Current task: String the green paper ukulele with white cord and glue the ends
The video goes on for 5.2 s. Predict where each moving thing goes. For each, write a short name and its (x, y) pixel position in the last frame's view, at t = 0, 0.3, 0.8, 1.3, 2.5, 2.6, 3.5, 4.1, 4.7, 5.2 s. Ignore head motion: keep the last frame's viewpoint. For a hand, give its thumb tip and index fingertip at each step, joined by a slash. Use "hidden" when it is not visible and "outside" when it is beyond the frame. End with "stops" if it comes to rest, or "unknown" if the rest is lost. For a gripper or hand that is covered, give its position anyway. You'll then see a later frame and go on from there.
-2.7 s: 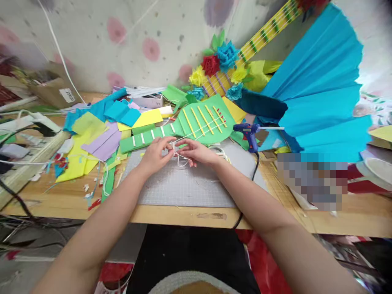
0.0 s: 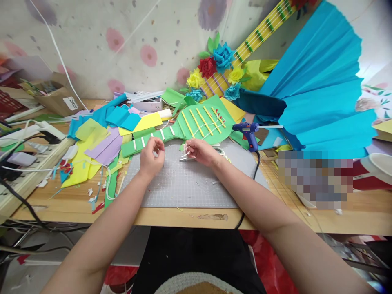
white cord: (183, 156) (183, 155) (172, 147) (155, 150) (170, 163) (170, 163) (166, 166) (176, 134) (180, 139) (180, 138)
white-handled scissors: (217, 153) (217, 153) (217, 153) (217, 153) (216, 170) (215, 166) stops
left hand: (161, 151)/(162, 147) (181, 152)/(178, 149) (163, 143)/(163, 141) (136, 142)/(137, 142) (137, 139)/(139, 141) (135, 139)/(137, 141) (119, 143)/(121, 144) (126, 146)/(132, 148) (136, 149)/(143, 152) (135, 146)/(139, 150)
right hand: (185, 143)/(193, 146) (182, 146)/(185, 151) (184, 140)/(188, 149) (176, 159)/(173, 152) (211, 170)/(208, 170) (208, 164)/(210, 164) (199, 119)/(201, 113) (229, 113)/(222, 115) (223, 125)/(220, 119) (226, 125)/(219, 123)

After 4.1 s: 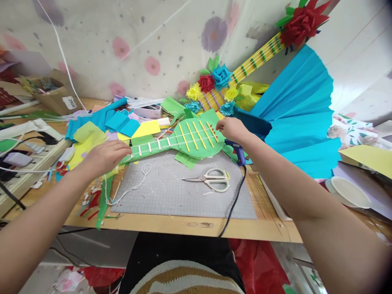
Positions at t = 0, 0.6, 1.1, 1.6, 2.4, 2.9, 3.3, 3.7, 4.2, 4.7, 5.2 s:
white cord: (173, 145) (177, 149) (177, 148) (173, 147) (171, 145) (152, 150) (166, 148) (167, 148) (168, 148) (169, 147) (172, 142)
left hand: (126, 154)/(131, 155) (135, 157)/(141, 160) (134, 154)/(137, 157) (132, 157)/(136, 159) (127, 158)/(133, 158) (132, 159)/(133, 157) (129, 157)/(127, 145) (131, 159)/(128, 145) (133, 158)/(129, 142) (133, 156)/(131, 140) (136, 149)/(134, 133)
right hand: (223, 130)/(217, 130) (218, 138)/(215, 132) (220, 139)/(213, 135) (215, 134)/(204, 128) (138, 157)/(134, 150) (155, 151)/(151, 147) (182, 147)/(178, 142) (190, 147)/(185, 147) (203, 143)/(198, 141) (209, 143)/(205, 142) (211, 142)/(209, 143)

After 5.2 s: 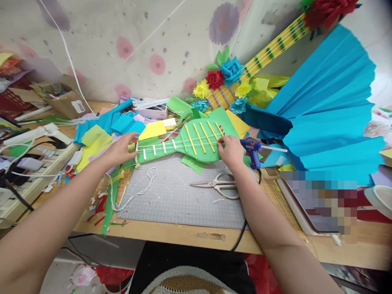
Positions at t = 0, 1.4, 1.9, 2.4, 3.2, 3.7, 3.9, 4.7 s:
white cord: (178, 145) (174, 149) (173, 149) (173, 149) (172, 150) (175, 149) (174, 149) (154, 155)
left hand: (141, 152)/(139, 135) (135, 163)/(131, 145) (135, 164)/(132, 147) (137, 164)/(132, 146) (136, 164)/(132, 148) (135, 165)/(130, 150) (134, 165)/(130, 150) (132, 165)/(128, 149)
right hand: (220, 143)/(218, 144) (219, 146)/(213, 139) (207, 151)/(200, 146) (207, 152)/(200, 149) (185, 153)/(183, 151) (147, 154)/(146, 156) (147, 153)/(146, 155) (160, 156)/(156, 154)

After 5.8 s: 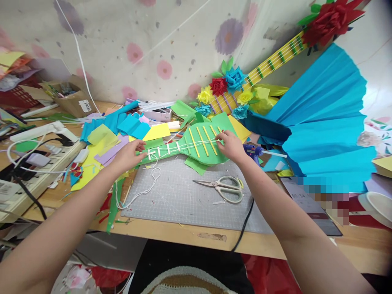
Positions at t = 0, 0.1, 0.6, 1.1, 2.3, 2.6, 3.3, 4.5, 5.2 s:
white cord: (179, 149) (180, 149) (182, 148) (173, 152) (175, 152) (184, 150) (154, 158) (178, 153) (181, 151)
left hand: (147, 154)/(146, 146) (151, 155)/(150, 148) (146, 152)/(146, 148) (138, 157)/(136, 157) (144, 155)/(139, 154) (152, 158)/(146, 157) (151, 159)/(144, 160) (155, 157)/(144, 161) (153, 160)/(145, 160)
right hand: (218, 142)/(215, 141) (218, 143)/(214, 141) (222, 143)/(218, 142) (195, 150)/(191, 150) (144, 159)/(146, 161) (153, 156)/(152, 149) (159, 154)/(159, 155) (149, 163)/(149, 165) (157, 155)/(155, 149)

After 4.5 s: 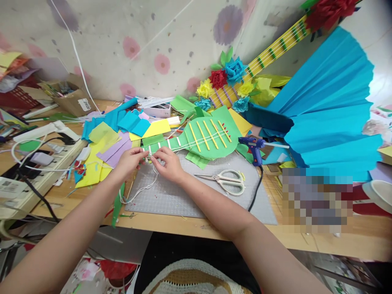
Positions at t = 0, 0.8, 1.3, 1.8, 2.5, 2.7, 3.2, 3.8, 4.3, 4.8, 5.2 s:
white cord: (179, 148) (182, 146) (185, 146) (156, 151) (175, 147) (176, 147) (180, 147) (186, 146) (185, 147) (182, 145) (167, 150)
left hand: (156, 152)/(145, 157) (154, 156)/(146, 156) (157, 154)/(146, 157) (150, 151)/(140, 157) (140, 151)/(132, 159) (139, 151)/(131, 159) (144, 152)/(135, 158) (147, 150)/(138, 156) (147, 153)/(139, 158) (143, 154)/(135, 160) (141, 151)/(133, 157)
right hand: (150, 158)/(150, 160) (158, 151)/(156, 145) (157, 150)/(158, 152) (162, 145)/(160, 145) (205, 142)/(202, 141) (205, 141)/(202, 137) (217, 138)/(217, 140) (234, 137)/(234, 135) (231, 137)/(227, 132) (228, 132)/(220, 127) (178, 149)/(174, 149)

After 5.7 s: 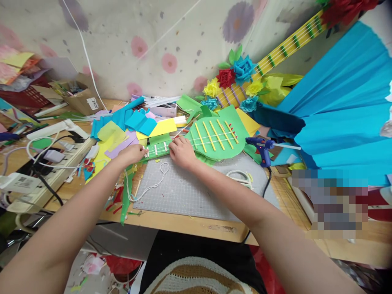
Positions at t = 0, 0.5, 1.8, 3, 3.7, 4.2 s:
white cord: (164, 151) (168, 149) (188, 144) stops
left hand: (148, 150)/(143, 156) (145, 149)/(142, 153) (156, 148)/(149, 148) (156, 146)/(151, 148) (150, 143)/(146, 143) (149, 146)/(145, 144)
right hand: (171, 149)/(170, 149) (173, 156)/(173, 147) (156, 148)/(157, 150) (160, 146)/(161, 148) stops

